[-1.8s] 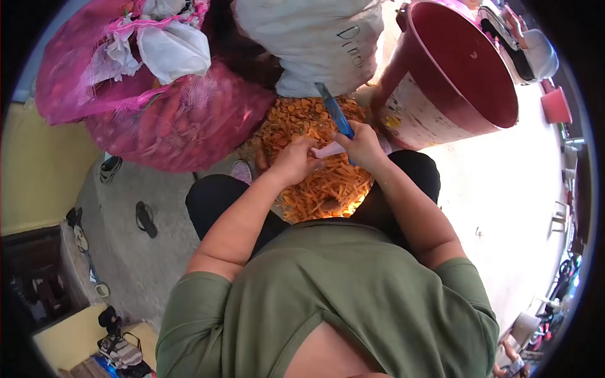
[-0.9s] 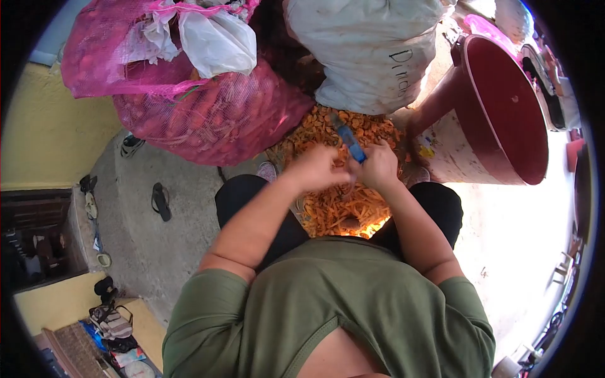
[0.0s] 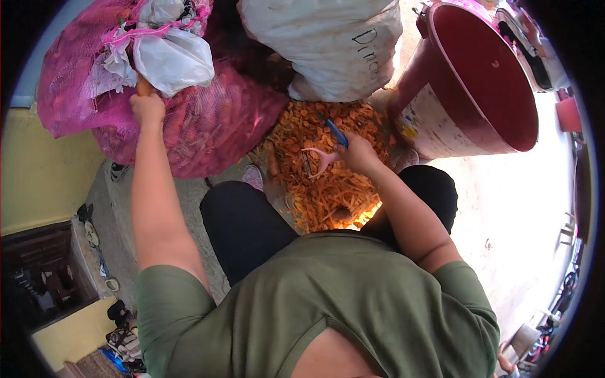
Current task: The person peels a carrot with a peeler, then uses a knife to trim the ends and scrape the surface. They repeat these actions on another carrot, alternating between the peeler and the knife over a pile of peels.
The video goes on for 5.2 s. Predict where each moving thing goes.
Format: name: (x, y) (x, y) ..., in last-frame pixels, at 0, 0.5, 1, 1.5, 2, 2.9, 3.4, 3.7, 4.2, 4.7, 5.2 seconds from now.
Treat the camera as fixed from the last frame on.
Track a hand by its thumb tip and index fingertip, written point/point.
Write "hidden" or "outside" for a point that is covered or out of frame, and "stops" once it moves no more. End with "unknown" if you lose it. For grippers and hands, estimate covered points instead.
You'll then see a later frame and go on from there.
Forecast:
blue utility knife: (337, 133) (355, 125) (386, 117) (373, 118) (351, 131) (355, 129) (327, 143) (324, 146) (316, 153) (314, 155) (370, 117)
pink Y-shaped peeler: (322, 160) (332, 154) (362, 146) (352, 158) (334, 174) (340, 169) (323, 187) (321, 193) (316, 201) (316, 200) (355, 155)
carrot: (144, 87) (278, 160) (312, 183) (313, 188) (306, 194) (302, 192) (304, 201) (300, 202) (303, 197) stops
left hand: (153, 90)/(139, 96) (270, 149)/(285, 152) (306, 171)/(318, 180) (308, 174)/(319, 180) (307, 178)/(319, 183) (301, 176)/(313, 182) stops
right hand: (336, 148)/(341, 143) (345, 141)/(353, 146) (369, 131)/(380, 138) (360, 132)/(371, 143) (337, 148)/(350, 152) (343, 142)/(355, 146) (323, 160)/(338, 162) (323, 161)/(338, 161) (314, 176)/(329, 172) (317, 169)/(333, 167) (360, 133)/(371, 140)

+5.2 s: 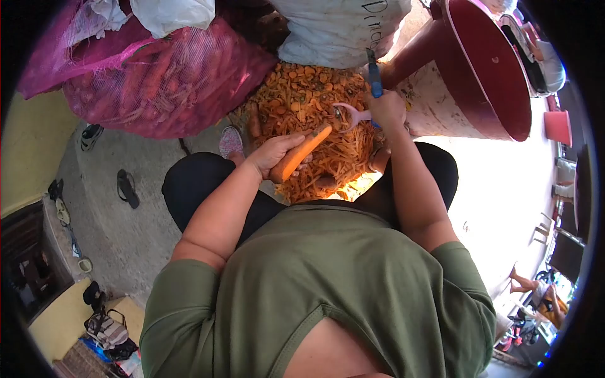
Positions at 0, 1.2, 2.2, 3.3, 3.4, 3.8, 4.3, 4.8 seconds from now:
blue utility knife: (375, 80) (309, 113) (326, 97) (376, 75) (350, 84) (312, 107) stops
pink Y-shaped peeler: (354, 116) (310, 164) (320, 145) (351, 109) (332, 127) (310, 160) stops
right hand: (364, 95)/(372, 104) (313, 131)/(325, 129) (323, 117)/(336, 118) (364, 91)/(373, 97) (342, 100)/(354, 106) (311, 130)/(324, 127) stops

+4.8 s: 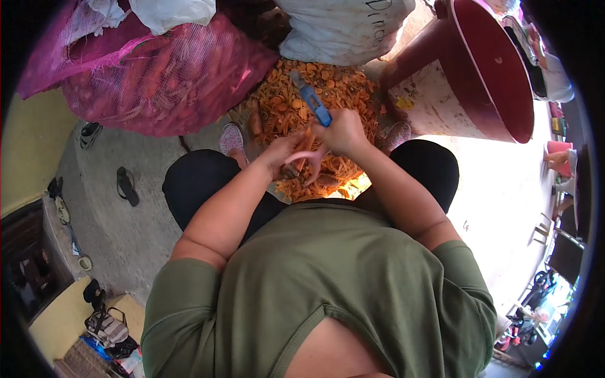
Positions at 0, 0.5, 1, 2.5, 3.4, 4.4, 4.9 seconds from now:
blue utility knife: (314, 103) (315, 104) (323, 98) (370, 79) (388, 94) (362, 137) (345, 119)
pink Y-shaped peeler: (313, 158) (315, 157) (320, 149) (348, 118) (367, 126) (341, 145) (330, 153)
carrot: (299, 155) (300, 156) (300, 157) (302, 154) (310, 162) (329, 139) (342, 128)
left hand: (304, 131)/(313, 138) (304, 135)/(311, 145) (303, 134)/(312, 144) (304, 136)/(314, 143) (320, 142)/(326, 153) (341, 117)/(342, 131) (328, 130)/(326, 120)
right hand: (313, 129)/(327, 125) (316, 127)/(330, 126) (321, 118)/(332, 120) (358, 92)/(369, 103) (371, 107)/(389, 118) (375, 150)/(376, 149) (337, 144)/(347, 142)

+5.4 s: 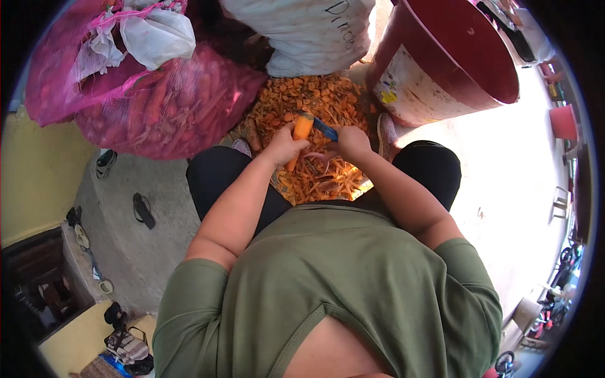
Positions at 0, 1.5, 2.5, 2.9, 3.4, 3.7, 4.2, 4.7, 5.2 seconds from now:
blue utility knife: (322, 128) (315, 120) (312, 123) (324, 132) (313, 117) (311, 119) (307, 119) (305, 118) (324, 110)
pink Y-shaped peeler: (320, 159) (320, 161) (330, 164) (339, 173) (321, 143) (321, 142) (315, 137) (325, 130) (334, 124)
left hand: (310, 136)/(302, 129) (307, 122)/(301, 131) (304, 138)/(298, 139) (316, 139)/(306, 122) (306, 124)/(302, 116) (307, 127)/(305, 120) (302, 125)/(302, 120) (301, 129)/(299, 130) (295, 120)/(303, 129)
right hand: (325, 148)/(335, 139) (324, 138)/(330, 130) (327, 156)/(315, 116) (333, 155)/(323, 125) (317, 142)/(314, 108) (320, 143)/(314, 111) (324, 138)/(310, 110) (335, 137)/(313, 110) (339, 125)/(328, 102)

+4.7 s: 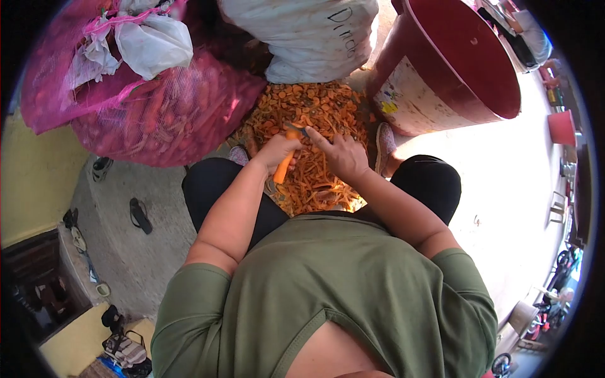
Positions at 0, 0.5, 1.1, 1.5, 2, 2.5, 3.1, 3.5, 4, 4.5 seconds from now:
blue utility knife: (305, 132) (325, 124) (324, 105) (312, 104) (329, 93) (356, 81) (301, 106) (333, 84) (339, 82) (331, 86)
pink Y-shaped peeler: (325, 146) (334, 138) (315, 152) (305, 155) (312, 135) (328, 107) (292, 154) (310, 118) (314, 114) (308, 121)
left hand: (301, 144)/(300, 145) (296, 138)/(303, 146) (293, 127)/(308, 136) (290, 127)/(304, 138) (290, 131)/(301, 143) (285, 128)/(298, 140) (280, 126)/(293, 136) stops
right hand: (335, 152)/(314, 125) (339, 140)/(329, 116) (325, 126)/(331, 115) (318, 124)/(319, 114) (324, 110)/(331, 104) (345, 94)/(349, 92) (303, 121)/(306, 118) (327, 98)/(332, 96) (333, 96)/(336, 93) (326, 101)/(330, 99)

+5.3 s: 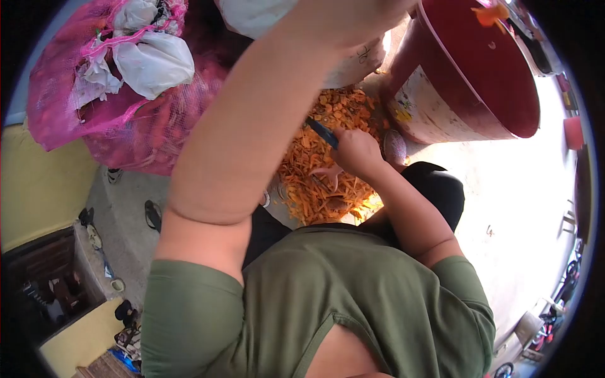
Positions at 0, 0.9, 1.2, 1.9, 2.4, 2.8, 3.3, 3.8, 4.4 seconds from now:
blue utility knife: (324, 133) (305, 143) (327, 111) (352, 74) (344, 66) (336, 72) (351, 65) (341, 70) (290, 119)
pink Y-shaped peeler: (331, 173) (319, 178) (330, 155) (333, 116) (325, 106) (322, 115) (331, 104) (321, 113) (292, 171)
carrot: hidden hidden (125, 78) (297, 160) (283, 154) (288, 159) (289, 160) (286, 159) (287, 168)
left hand: outside (151, 55)/(145, 59) (140, 82)/(133, 74) (288, 148)/(304, 154) (276, 144)/(290, 148) (280, 150)/(294, 154) (282, 150)/(296, 154) stops
right hand: (339, 152)/(340, 143) (322, 159)/(323, 147) (342, 132)/(345, 123) (346, 92)/(351, 84) (333, 87)/(338, 84) (333, 88)/(337, 84) (343, 77)/(347, 72) (333, 90)/(340, 83) (299, 133)/(298, 122)

